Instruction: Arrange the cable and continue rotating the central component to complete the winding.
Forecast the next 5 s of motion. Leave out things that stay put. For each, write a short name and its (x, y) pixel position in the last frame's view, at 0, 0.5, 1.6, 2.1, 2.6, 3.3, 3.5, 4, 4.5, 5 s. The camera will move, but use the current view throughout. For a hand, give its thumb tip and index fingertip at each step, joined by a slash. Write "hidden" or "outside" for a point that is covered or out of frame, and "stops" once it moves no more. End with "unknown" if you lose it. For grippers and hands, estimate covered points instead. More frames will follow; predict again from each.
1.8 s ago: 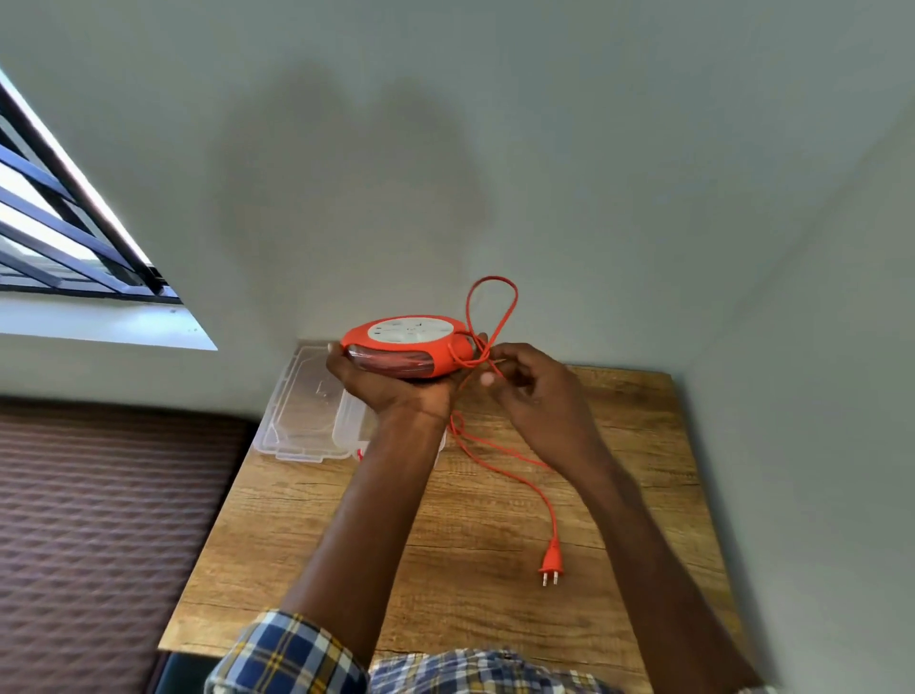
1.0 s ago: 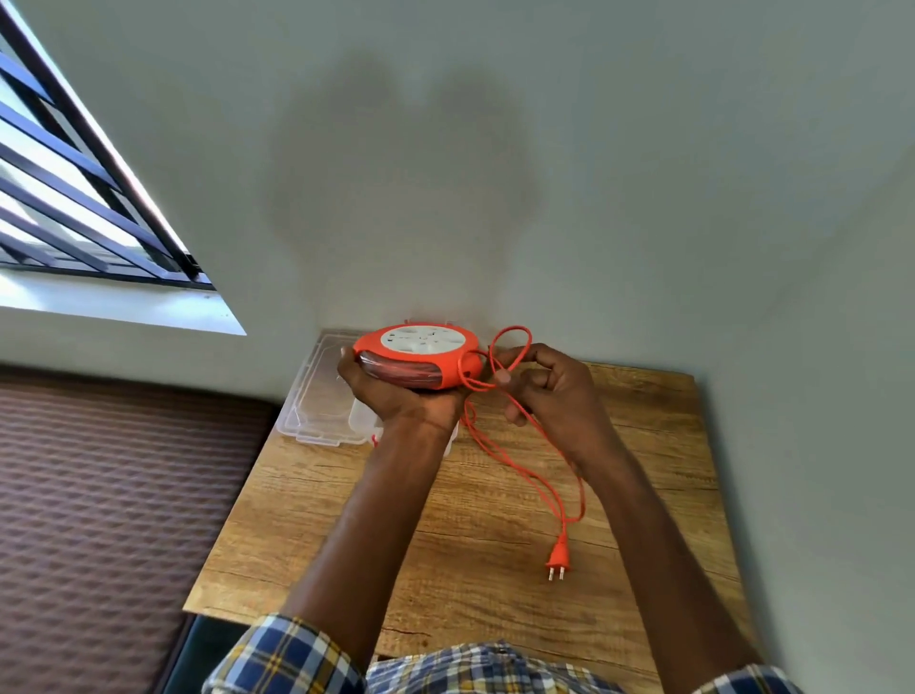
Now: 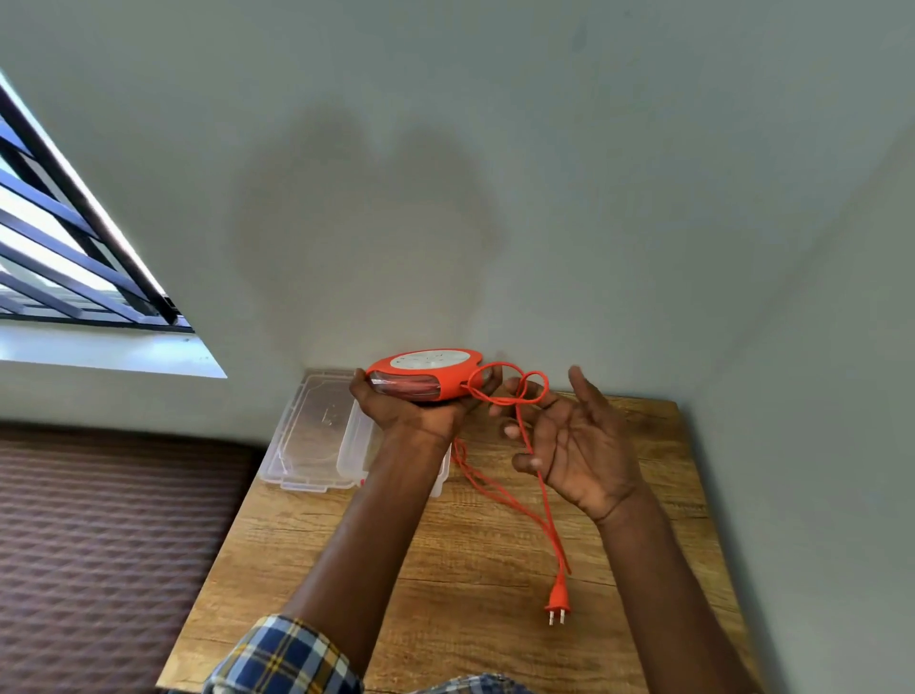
orange and white extension cord reel: (425, 373) (432, 384) (377, 367) (343, 377) (477, 415) (501, 379) (489, 376) (491, 377) (489, 380) (479, 382)
left hand: (373, 356)/(434, 341) (381, 362)/(443, 346) (319, 354)/(392, 324) (282, 364)/(365, 330) (455, 338)/(515, 378) (480, 311)/(532, 343) (468, 308)/(517, 335) (472, 308)/(520, 340) (470, 311)/(520, 345) (461, 312)/(508, 344)
right hand: (551, 377)/(496, 388) (523, 409)/(533, 412) (491, 420)/(491, 409) (539, 493)/(540, 434) (503, 444)/(475, 404) (498, 371)/(528, 344) (504, 378)/(514, 336) (508, 409)/(501, 360) (499, 392)/(505, 349) (512, 410)/(476, 376)

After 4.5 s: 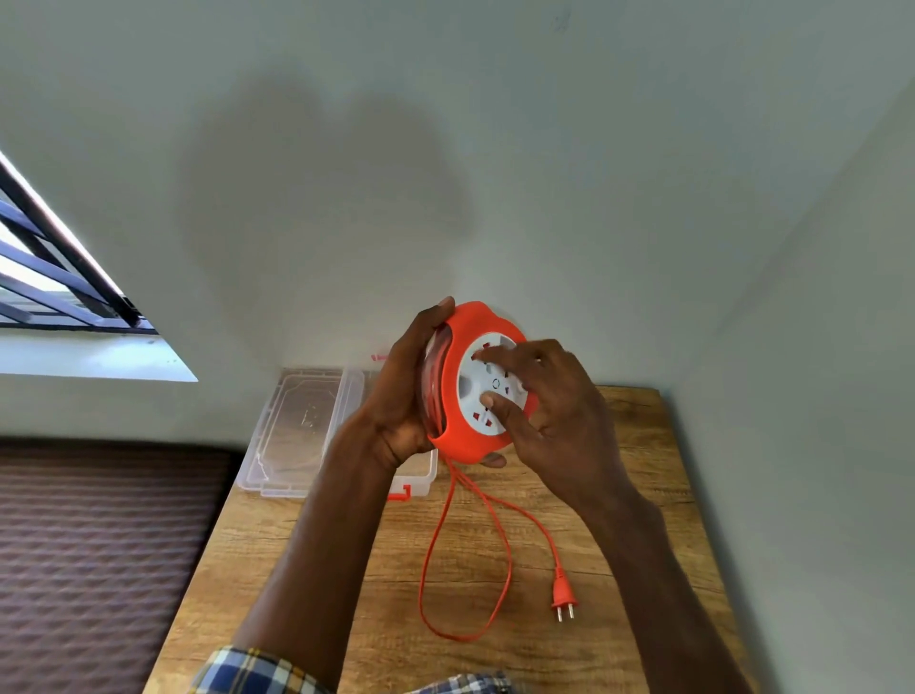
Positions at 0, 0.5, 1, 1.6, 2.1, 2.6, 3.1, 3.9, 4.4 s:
orange and white extension cord reel: (478, 381) (467, 382) (476, 379) (483, 380) (482, 382) (478, 382) (484, 389) (499, 385) (498, 396)
left hand: (456, 310)/(508, 343) (446, 310)/(495, 342) (447, 309)/(497, 338) (466, 309)/(513, 338) (460, 311)/(508, 341) (452, 310)/(503, 339) (460, 320)/(512, 352) (478, 313)/(533, 347) (481, 322)/(534, 359)
right hand: (488, 393)/(493, 348) (501, 410)/(463, 377) (497, 410)/(474, 368) (499, 381)/(516, 348) (493, 414)/(483, 361) (488, 392)/(504, 348) (519, 423)/(479, 388) (505, 394)/(526, 351) (530, 426)/(493, 396)

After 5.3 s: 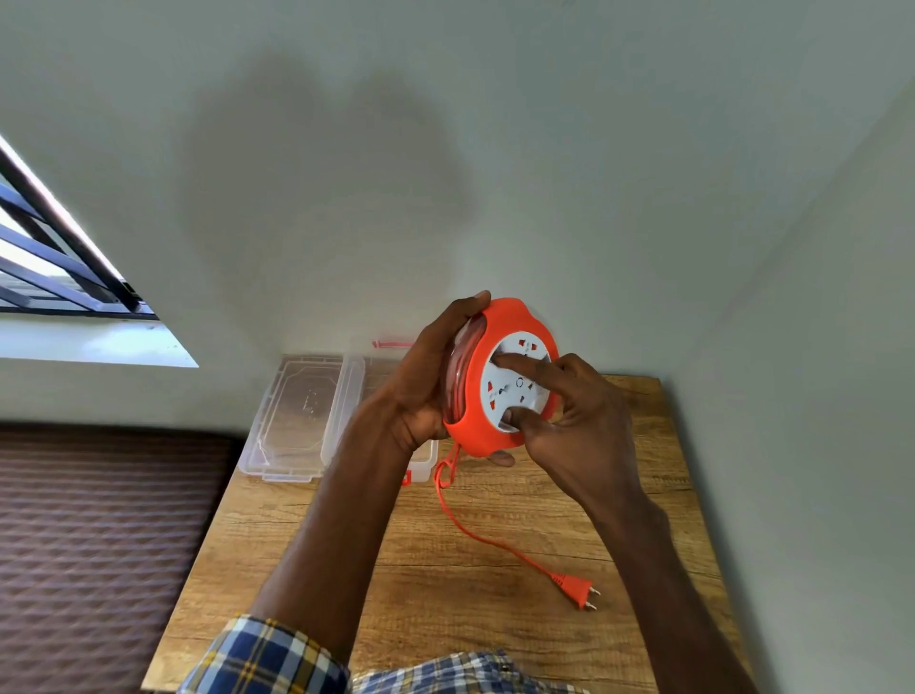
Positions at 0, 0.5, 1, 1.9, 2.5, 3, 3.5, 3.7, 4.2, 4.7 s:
orange and white extension cord reel: (502, 376) (507, 370) (505, 372) (413, 347) (371, 355) (403, 360) (404, 360) (412, 360) (415, 362) (419, 363)
left hand: (483, 304)/(532, 340) (493, 296)/(545, 331) (487, 298)/(536, 333) (359, 338)/(420, 307) (314, 350)/(376, 318) (349, 350)/(402, 317) (351, 347)/(403, 317) (359, 345)/(412, 318) (365, 344)/(417, 320) (369, 344)/(426, 321)
right hand: (500, 413)/(512, 350) (534, 362)/(540, 341) (498, 406)/(522, 328) (488, 380)/(490, 369) (526, 404)/(502, 395) (467, 382)/(469, 377) (477, 400)/(479, 365) (496, 375)/(491, 363) (514, 409)/(492, 373) (506, 354)/(479, 379)

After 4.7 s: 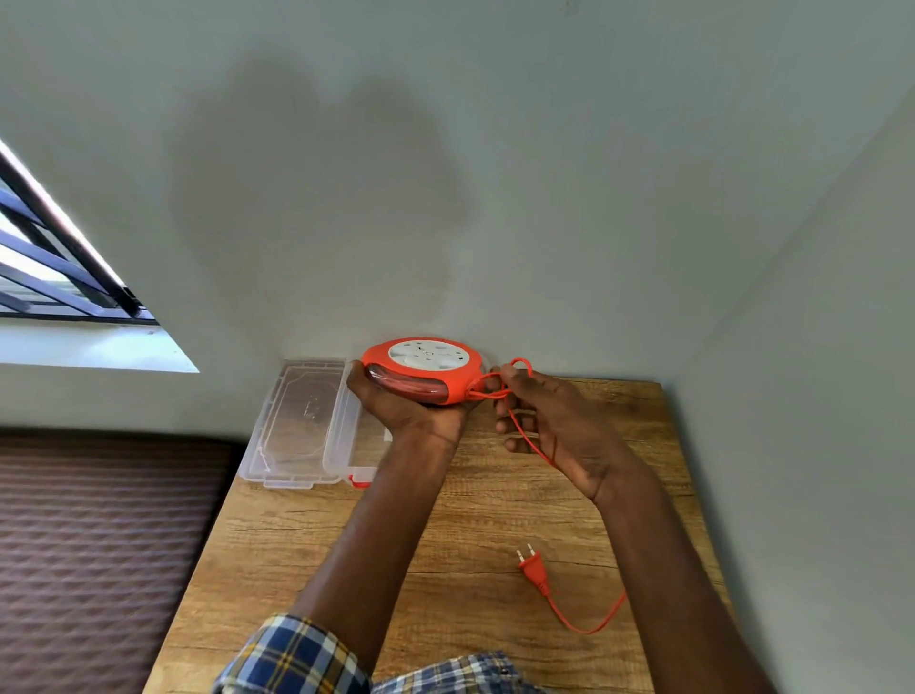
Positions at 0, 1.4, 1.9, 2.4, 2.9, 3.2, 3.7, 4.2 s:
orange and white extension cord reel: (422, 369) (434, 372) (429, 369) (432, 378) (433, 374) (407, 369) (394, 363) (326, 344)
left hand: (371, 350)/(428, 327) (380, 349)/(438, 331) (374, 349)/(433, 329) (378, 356)/(435, 333) (380, 352)/(441, 334) (355, 357)/(417, 333) (335, 352)/(397, 320) (263, 345)/(337, 306)
right hand: (509, 362)/(482, 385) (490, 408)/(499, 379) (503, 396)/(506, 382) (492, 408)/(497, 386) (516, 392)/(515, 376) (574, 386)/(569, 380) (503, 427)/(480, 366) (562, 374)/(573, 380)

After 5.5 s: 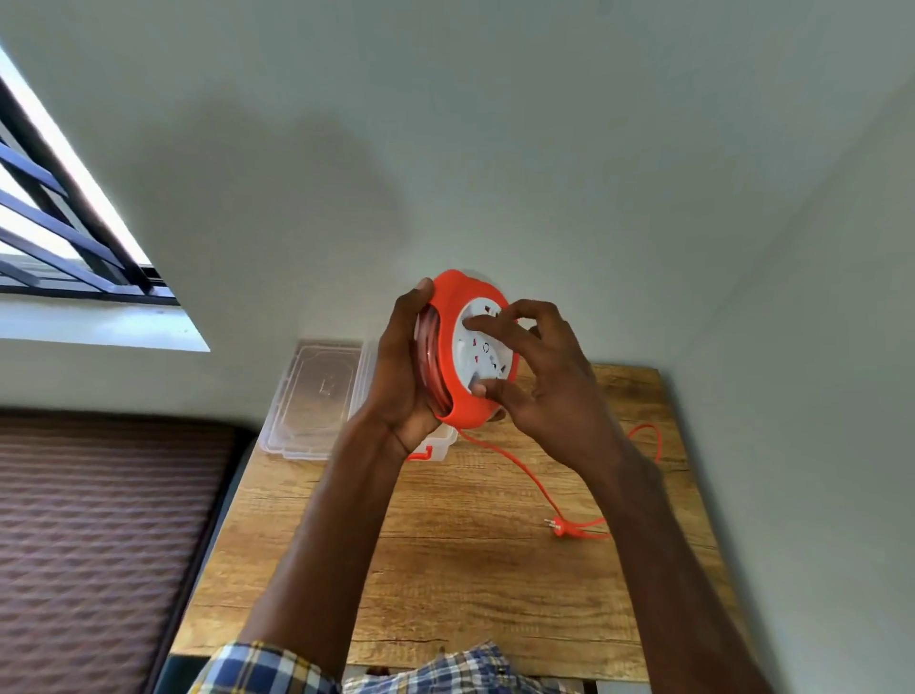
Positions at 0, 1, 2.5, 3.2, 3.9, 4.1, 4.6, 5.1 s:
orange and white extension cord reel: (467, 348) (524, 338) (492, 358) (495, 358) (494, 359) (499, 359) (502, 345) (521, 337)
left hand: (424, 291)/(482, 302) (498, 285)/(543, 301) (457, 302)/(505, 318) (466, 302)/(509, 323) (465, 295)/(504, 321) (470, 298)/(505, 320) (459, 291)/(503, 306) (524, 289)/(540, 292)
right hand: (477, 379)/(479, 317) (526, 335)/(543, 315) (508, 373)/(505, 334) (496, 353)/(520, 325) (511, 383)/(500, 338) (505, 379)/(514, 327) (502, 321)/(534, 314) (543, 319)/(527, 343)

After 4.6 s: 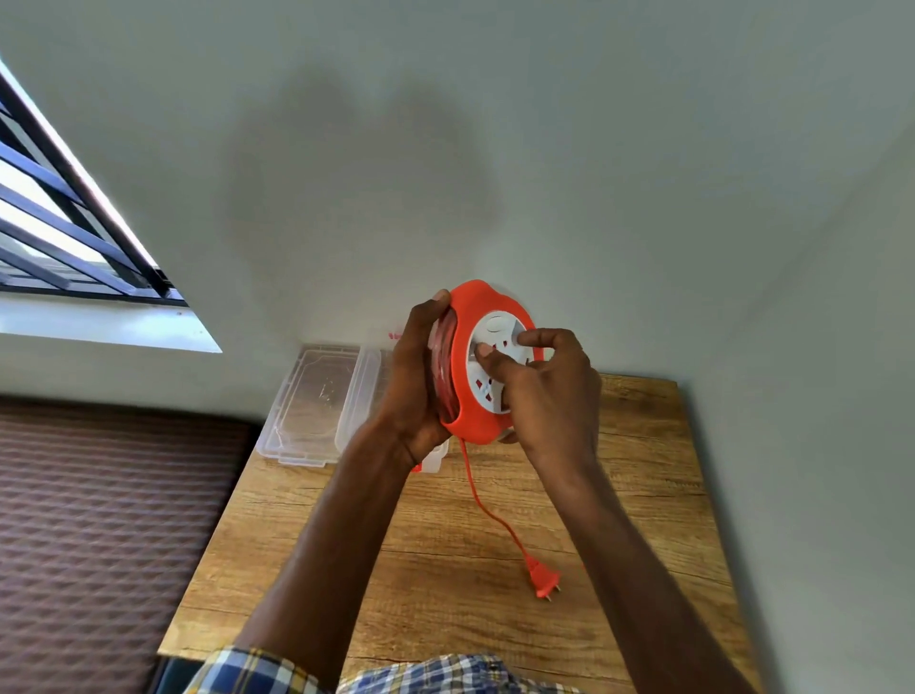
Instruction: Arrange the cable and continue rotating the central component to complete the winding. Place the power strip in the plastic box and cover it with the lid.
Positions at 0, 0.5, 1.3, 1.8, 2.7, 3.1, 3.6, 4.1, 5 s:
orange and white extension cord reel: (485, 361) (505, 353) (493, 350) (492, 349) (495, 363) (506, 367) (484, 370) (463, 390) (387, 373)
left hand: (439, 303)/(490, 318) (501, 303)/(527, 304) (447, 303)/(504, 308) (438, 306)/(499, 305) (451, 309)/(511, 322) (471, 317)/(518, 331) (442, 318)/(498, 333) (410, 361)/(458, 355) (354, 349)/(366, 345)
right hand: (483, 336)/(522, 327) (531, 333)/(513, 358) (486, 356)/(522, 307) (484, 341)/(529, 303) (492, 387)/(506, 323) (512, 336)/(537, 345) (498, 399)/(491, 335) (486, 404)/(494, 349) (426, 345)/(435, 342)

